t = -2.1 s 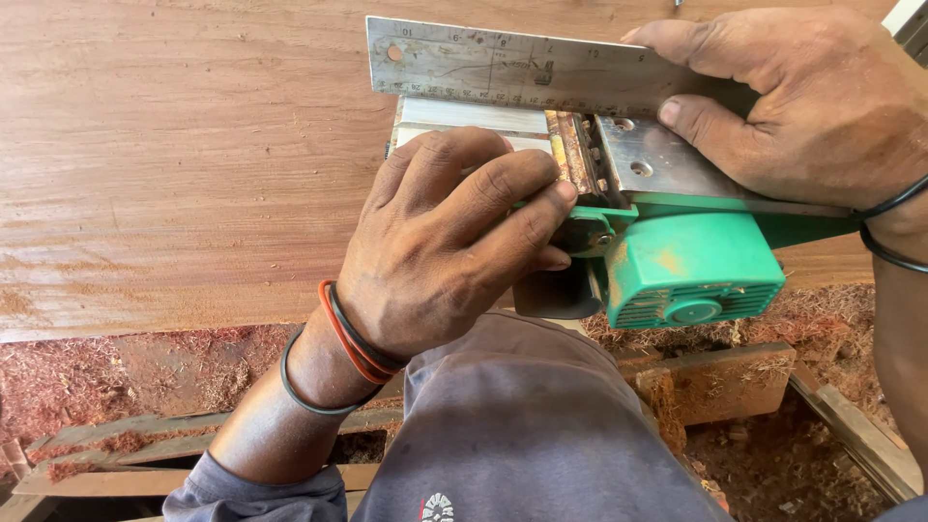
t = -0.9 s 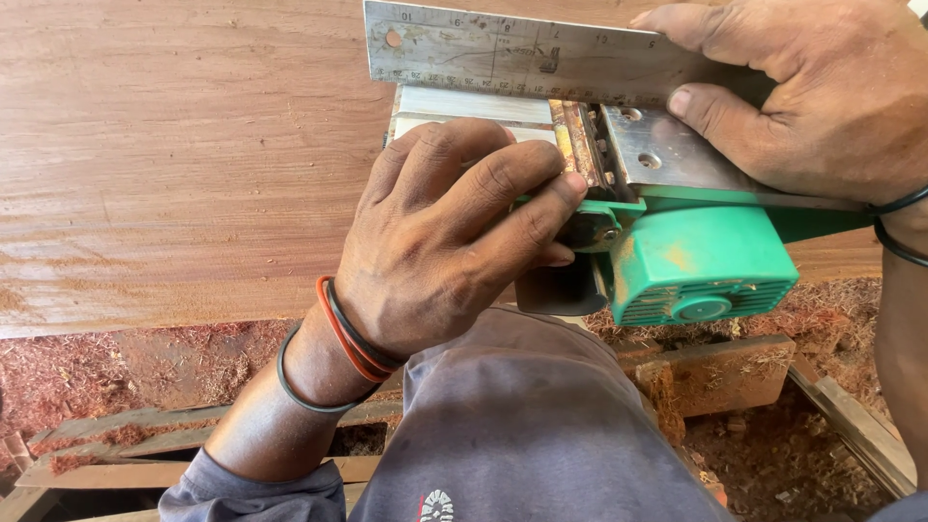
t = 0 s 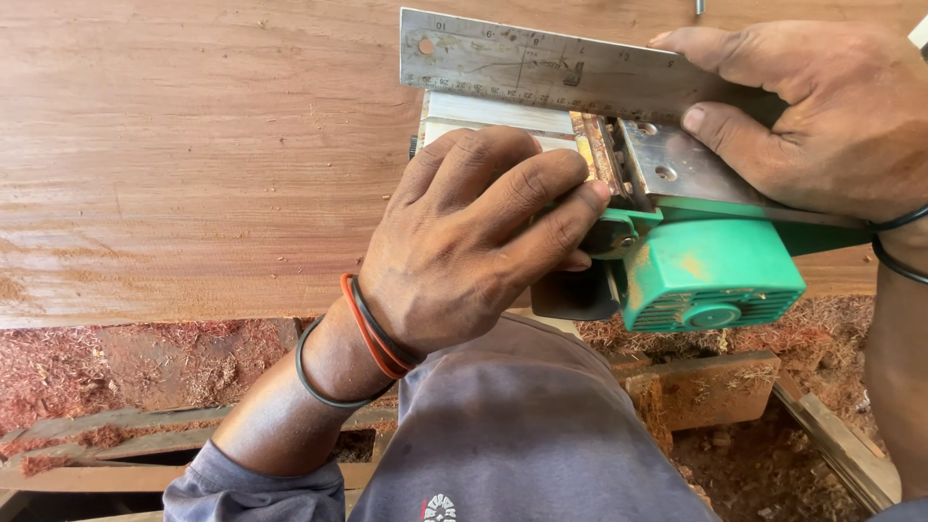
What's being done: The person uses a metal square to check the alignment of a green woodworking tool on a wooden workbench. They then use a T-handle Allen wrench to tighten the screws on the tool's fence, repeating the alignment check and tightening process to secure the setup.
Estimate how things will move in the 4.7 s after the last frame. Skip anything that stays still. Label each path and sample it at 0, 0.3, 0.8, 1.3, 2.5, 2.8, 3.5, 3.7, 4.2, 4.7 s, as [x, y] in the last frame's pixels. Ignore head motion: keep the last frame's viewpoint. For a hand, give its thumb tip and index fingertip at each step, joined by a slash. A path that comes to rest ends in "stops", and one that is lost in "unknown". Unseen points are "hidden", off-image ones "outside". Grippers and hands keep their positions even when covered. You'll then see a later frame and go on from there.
left hand: [564, 258]/[600, 184] [561, 257]/[599, 180] [581, 257]/[597, 185] [579, 258]/[595, 186] [584, 254]/[608, 172] [582, 254]/[605, 173] [577, 264]/[605, 174] [575, 262]/[604, 176] [579, 261]/[606, 176] [585, 258]/[606, 180]

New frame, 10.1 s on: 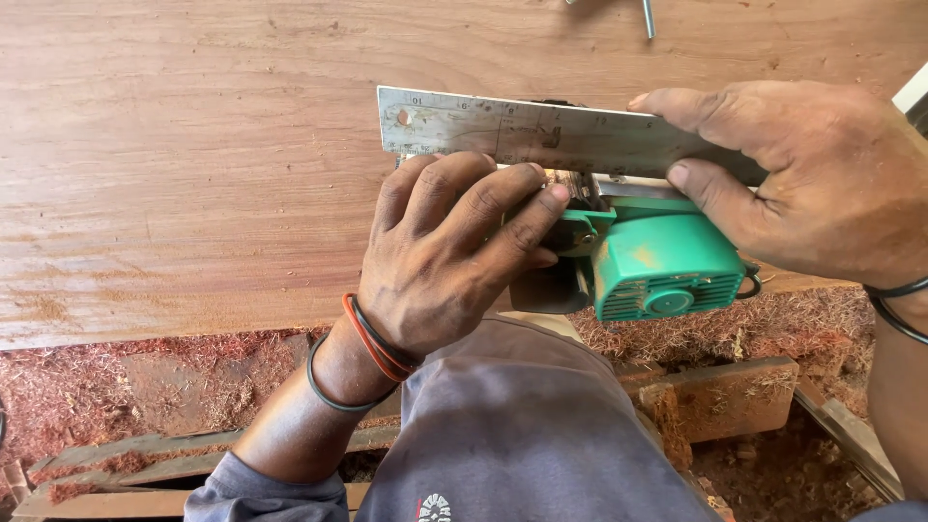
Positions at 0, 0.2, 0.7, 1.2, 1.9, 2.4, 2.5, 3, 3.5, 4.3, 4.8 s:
right hand: [679, 171]/[648, 102] [674, 176]/[646, 103] [666, 173]/[637, 103] [667, 174]/[640, 107] [668, 172]/[640, 105] [664, 172]/[635, 102] [664, 173]/[635, 103] [665, 172]/[634, 105] [667, 164]/[631, 103] [667, 157]/[628, 105] [671, 170]/[634, 99]

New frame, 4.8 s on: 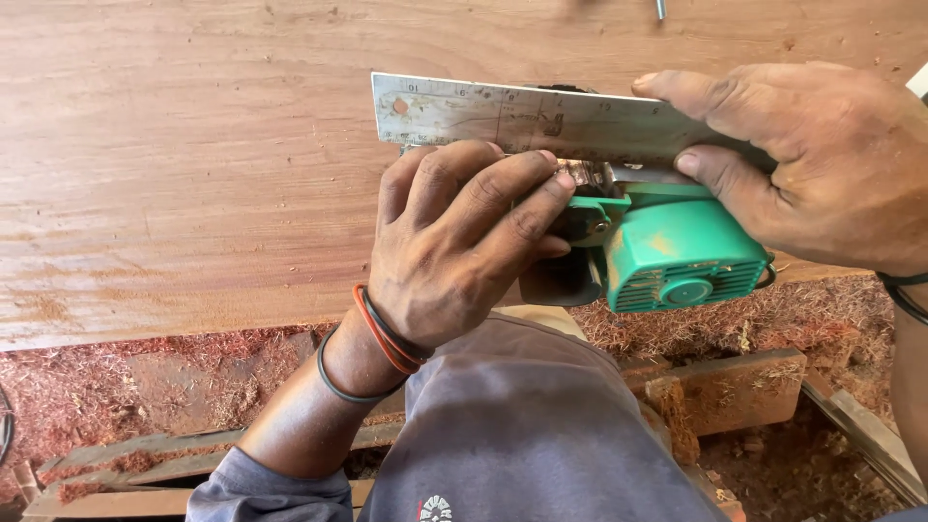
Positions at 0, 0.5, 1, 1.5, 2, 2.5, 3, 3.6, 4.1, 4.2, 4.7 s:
left hand: [556, 243]/[568, 175] [559, 243]/[574, 173] [558, 244]/[571, 174] [560, 242]/[564, 179] [571, 232]/[568, 162] [573, 232]/[572, 161] [574, 233]/[577, 161] [567, 233]/[569, 167] [559, 241]/[563, 169] stops
right hand: [685, 155]/[647, 82] [683, 161]/[645, 82] [683, 156]/[651, 79] [687, 154]/[653, 76] [683, 137]/[645, 77] [685, 138]/[647, 86] [683, 135]/[646, 82] [685, 143]/[647, 79] stops

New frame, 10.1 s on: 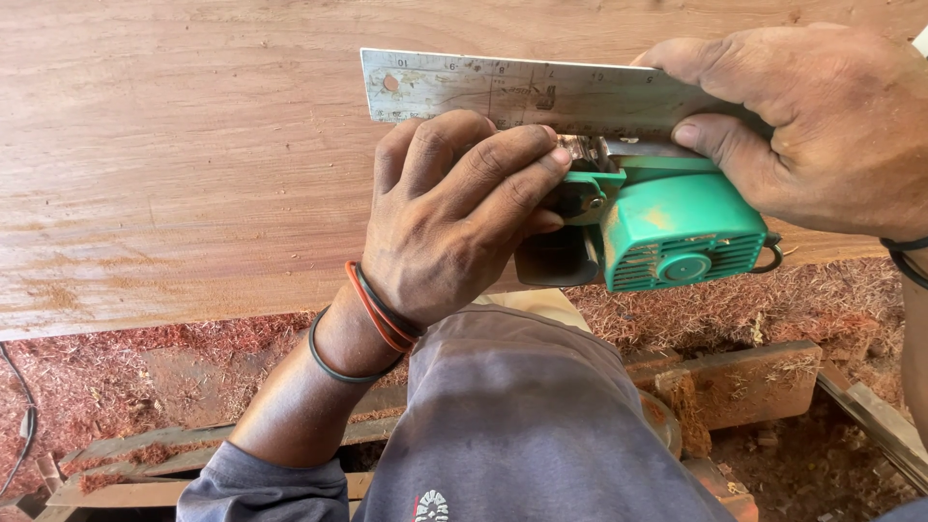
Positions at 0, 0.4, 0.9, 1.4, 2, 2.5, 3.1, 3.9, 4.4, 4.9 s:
steel try square: [541, 97] [542, 93] [543, 94] [546, 92] [546, 38] [536, 45] stops
right hand: [684, 125]/[649, 59] [685, 118]/[645, 54] [683, 120]/[648, 55] [683, 120]/[648, 54] [675, 70]/outside [664, 72]/[646, 7] [663, 74]/[644, 11] [665, 75]/[638, 13] [668, 74]/[650, 6] [667, 75]/[647, 9]

